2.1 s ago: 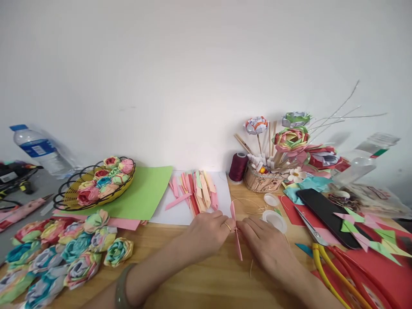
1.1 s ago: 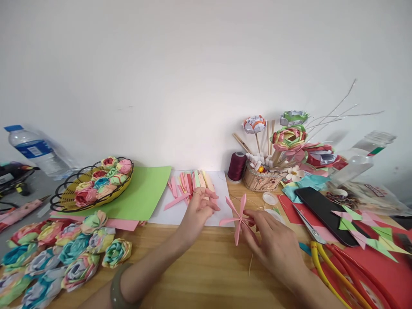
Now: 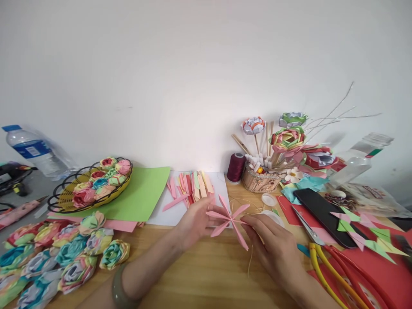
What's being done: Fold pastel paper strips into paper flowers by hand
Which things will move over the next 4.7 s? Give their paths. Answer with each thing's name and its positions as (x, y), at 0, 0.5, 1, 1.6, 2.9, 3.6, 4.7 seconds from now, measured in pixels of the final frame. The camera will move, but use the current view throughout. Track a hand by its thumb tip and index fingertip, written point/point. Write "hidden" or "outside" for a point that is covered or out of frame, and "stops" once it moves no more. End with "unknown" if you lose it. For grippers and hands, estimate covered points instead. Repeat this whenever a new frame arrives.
pink folded paper flower: (231, 220) (225, 230) (226, 229) (227, 230) (237, 222) (237, 228) (235, 228)
left hand: (214, 195)/(228, 214) (233, 234)/(227, 230) (233, 231)/(227, 231) (233, 232)/(225, 233) (232, 216)/(239, 219) (232, 227)/(238, 227) (228, 219)/(231, 220)
right hand: (248, 227)/(240, 224) (239, 233)/(229, 231) (244, 229)/(232, 228) (244, 231)/(233, 229) (237, 228)/(238, 218) (245, 233)/(238, 232) (242, 223)/(232, 217)

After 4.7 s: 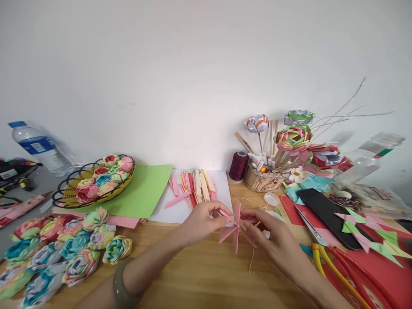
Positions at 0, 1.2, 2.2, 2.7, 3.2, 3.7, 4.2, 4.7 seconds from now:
pink folded paper flower: (238, 226) (243, 231) (245, 232) (244, 230) (241, 244) stops
left hand: (230, 217)/(233, 218) (238, 229)/(246, 228) (241, 236)/(248, 235) (237, 233)/(247, 239) (237, 242)/(242, 249) (246, 252)/(234, 239) (249, 247)/(238, 237) (245, 245)/(240, 238)
right hand: (245, 221)/(234, 215) (250, 236)/(243, 230) (252, 243)/(246, 241) (253, 246)/(248, 243) (253, 247)/(245, 253) (246, 240)/(249, 246) (248, 240)/(249, 244) (243, 234)/(247, 238)

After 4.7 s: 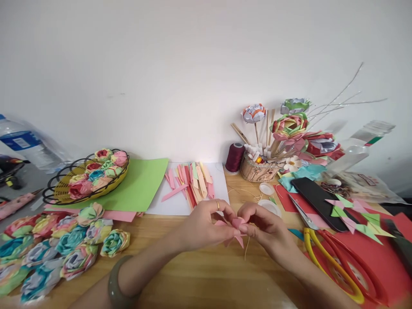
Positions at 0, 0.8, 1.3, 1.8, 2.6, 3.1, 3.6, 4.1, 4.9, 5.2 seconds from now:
pink folded paper flower: (236, 228) (233, 233) (232, 231) (234, 233) (230, 233) (229, 236) (229, 237) (231, 228) (229, 221) (231, 222)
left hand: (241, 232)/(236, 226) (236, 228)/(233, 221) (234, 223)/(233, 216) (235, 225)/(233, 220) (235, 222)/(231, 217) (235, 225)/(232, 218) (234, 224)/(229, 218) (235, 219)/(232, 218) (231, 208)/(234, 209) (232, 206)/(235, 209)
right hand: (240, 222)/(243, 225) (235, 226)/(234, 226) (233, 221)/(229, 224) (234, 219)/(234, 223) (234, 215)/(235, 220) (234, 220)/(236, 224) (229, 223)/(235, 226) (240, 221)/(240, 226) (245, 219)/(239, 221) (245, 222)/(237, 221)

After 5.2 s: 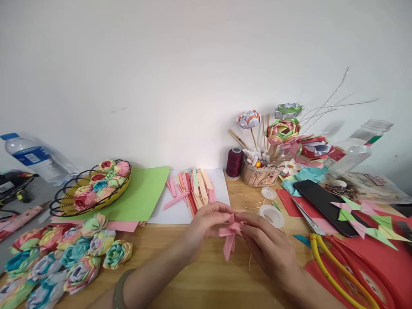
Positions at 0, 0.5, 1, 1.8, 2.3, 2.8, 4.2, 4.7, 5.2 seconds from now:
pink folded paper flower: (232, 230) (232, 228) (232, 226) (235, 228) (237, 230) (233, 229) (230, 236) (231, 238) (232, 219)
left hand: (231, 214)/(235, 216) (236, 216)/(234, 220) (230, 213)/(230, 219) (230, 215)/(229, 221) (234, 224)/(240, 232) (231, 217)/(232, 227) (232, 220)/(234, 229) (231, 222)/(234, 222) (231, 215)/(227, 215)
right hand: (247, 230)/(237, 229) (237, 220)/(234, 224) (239, 221)/(241, 226) (248, 226)/(250, 232) (240, 231)/(235, 234) (238, 232)/(232, 227) (230, 231)/(234, 242) (232, 234)/(233, 241) (240, 225)/(236, 211)

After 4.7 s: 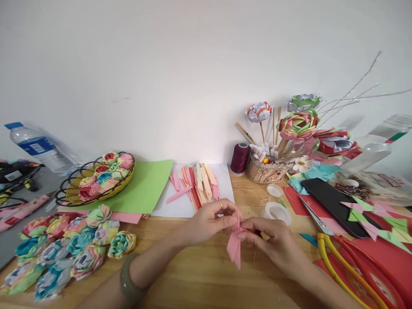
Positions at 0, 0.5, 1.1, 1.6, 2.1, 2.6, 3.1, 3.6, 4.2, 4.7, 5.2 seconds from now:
pink folded paper flower: (236, 235) (238, 216) (236, 222) (238, 221) (239, 218) (240, 221) (242, 226) (242, 220) (242, 223) stops
left hand: (237, 219)/(240, 219) (238, 211)/(233, 212) (238, 217)/(235, 218) (239, 229)/(235, 229) (238, 218)/(230, 214) (242, 219)/(236, 213) (239, 230)/(242, 224) (231, 223)/(234, 212) (240, 221)/(248, 218) (237, 218)/(243, 217) (238, 219)/(241, 221)
right hand: (238, 231)/(238, 238) (246, 222)/(242, 208) (252, 231)/(238, 225) (248, 220)/(246, 219) (249, 211)/(245, 211) (251, 210)/(248, 202) (246, 218)/(247, 210) (249, 218)/(245, 200) (247, 223)/(245, 203) (247, 222)/(245, 222) (247, 222)/(252, 232)

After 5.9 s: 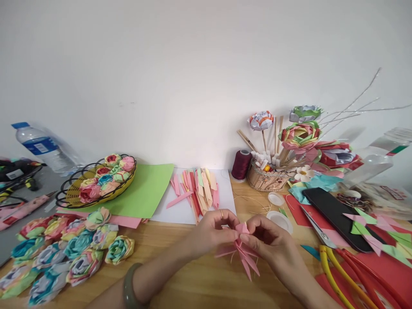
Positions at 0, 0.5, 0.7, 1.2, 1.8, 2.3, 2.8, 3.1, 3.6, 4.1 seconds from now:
pink folded paper flower: (240, 243) (237, 239) (237, 240) (236, 243) (232, 243) (233, 248) (231, 246) (230, 245) (238, 237) (234, 237)
left hand: (245, 238)/(239, 232) (244, 226)/(240, 225) (241, 227)/(236, 225) (238, 229)/(233, 226) (237, 233)/(231, 229) (238, 238)/(231, 235) (237, 237)/(232, 232) (241, 233)/(232, 232) (241, 233)/(235, 229) (234, 229)/(234, 229)
right hand: (242, 234)/(251, 240) (237, 232)/(244, 235) (237, 228)/(240, 231) (236, 233)/(238, 236) (235, 234)/(237, 237) (236, 238)/(240, 244) (235, 236)/(236, 243) (234, 234)/(234, 238) (244, 236)/(240, 239) (238, 233)/(237, 243)

